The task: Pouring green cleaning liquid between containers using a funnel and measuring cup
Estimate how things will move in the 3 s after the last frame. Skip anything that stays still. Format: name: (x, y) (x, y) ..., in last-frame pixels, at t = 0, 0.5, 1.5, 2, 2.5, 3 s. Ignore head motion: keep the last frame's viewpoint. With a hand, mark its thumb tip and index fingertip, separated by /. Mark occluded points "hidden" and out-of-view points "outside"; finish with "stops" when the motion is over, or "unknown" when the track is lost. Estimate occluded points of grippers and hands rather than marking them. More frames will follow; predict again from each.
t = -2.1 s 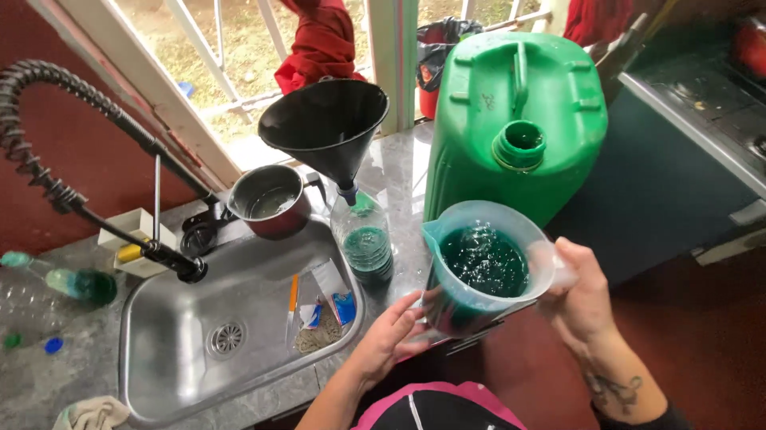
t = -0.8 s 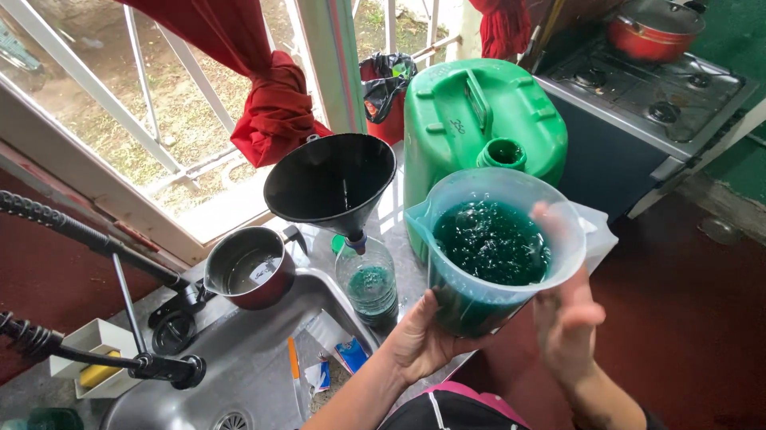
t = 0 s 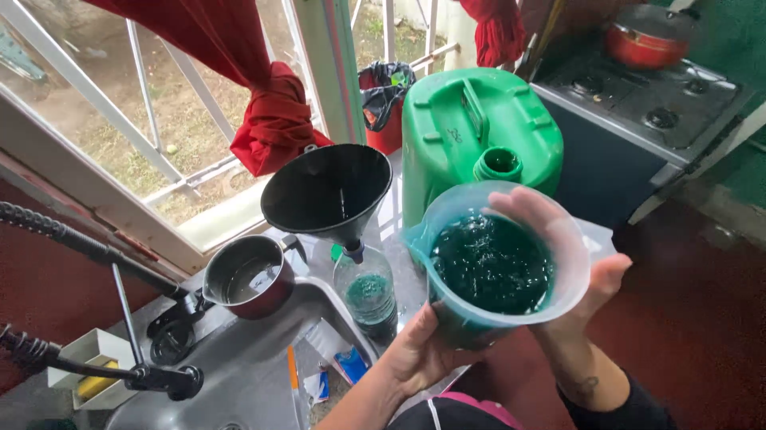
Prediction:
translucent plastic measuring jug: (494, 263) (510, 252) (536, 144) (528, 121) (533, 99) (570, 81)
black plastic funnel: (329, 197) (329, 197) (340, 189) (357, 196) (370, 187) (413, 171)
left hand: (429, 307)/(469, 288) (441, 303)/(472, 273) (396, 239)/(376, 225) (387, 233)/(383, 236) (393, 223)/(381, 234) (427, 215)/(417, 220)
right hand: (625, 250)/(518, 189) (641, 230)/(527, 184) (629, 39)/(535, 61) outside/(513, 36) outside/(514, 5) outside

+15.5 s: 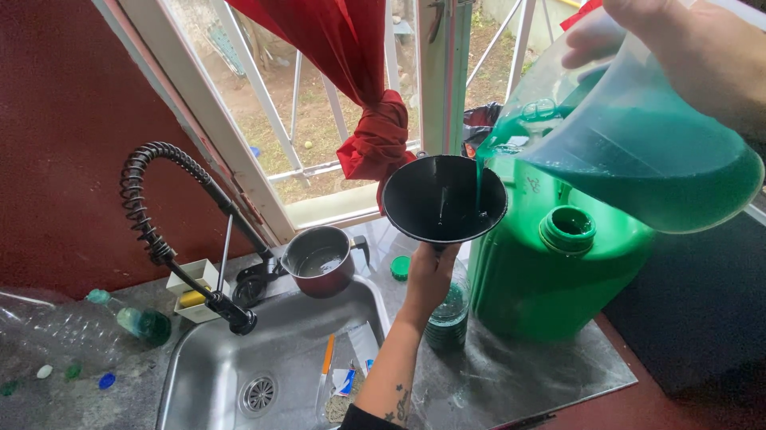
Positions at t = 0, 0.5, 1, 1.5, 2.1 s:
right hand: outside/(571, 41) (603, 6)/(573, 46) (604, 11)/(570, 49) (607, 10)/(572, 50) (609, 12)/(567, 57)

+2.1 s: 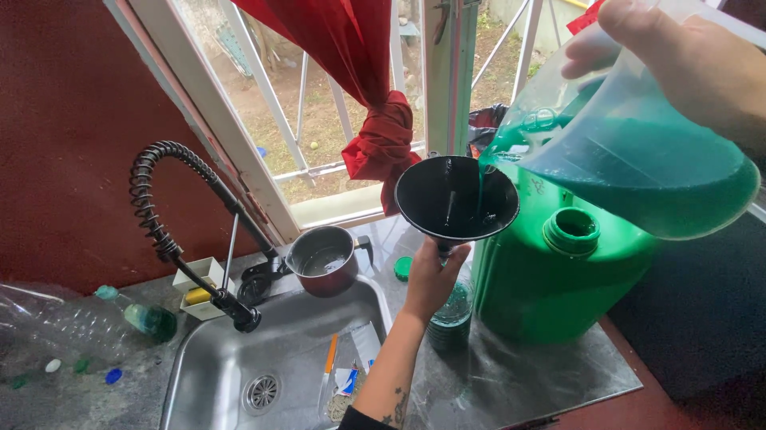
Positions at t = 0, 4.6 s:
translucent plastic measuring jug: (634, 129) (593, 130)
right hand: (608, 13)/(568, 57) (576, 7)/(543, 75)

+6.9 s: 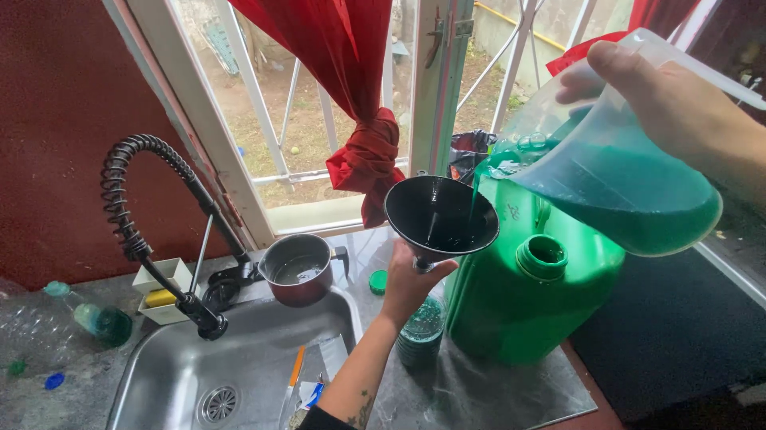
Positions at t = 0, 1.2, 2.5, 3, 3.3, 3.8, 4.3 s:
translucent plastic measuring jug: (608, 155) (605, 167) (599, 171) (600, 168) (587, 163) (587, 169) (606, 171)
left hand: (454, 264)/(436, 254) (452, 268)/(436, 249) (428, 280)/(405, 260) (516, 388)/(514, 356) (659, 386)/(672, 319) outside outside
right hand: (595, 52)/(561, 85) (587, 60)/(558, 94) (580, 68)/(550, 101) (579, 66)/(550, 102) (568, 51)/(539, 94) (580, 61)/(547, 100) (590, 61)/(558, 105)

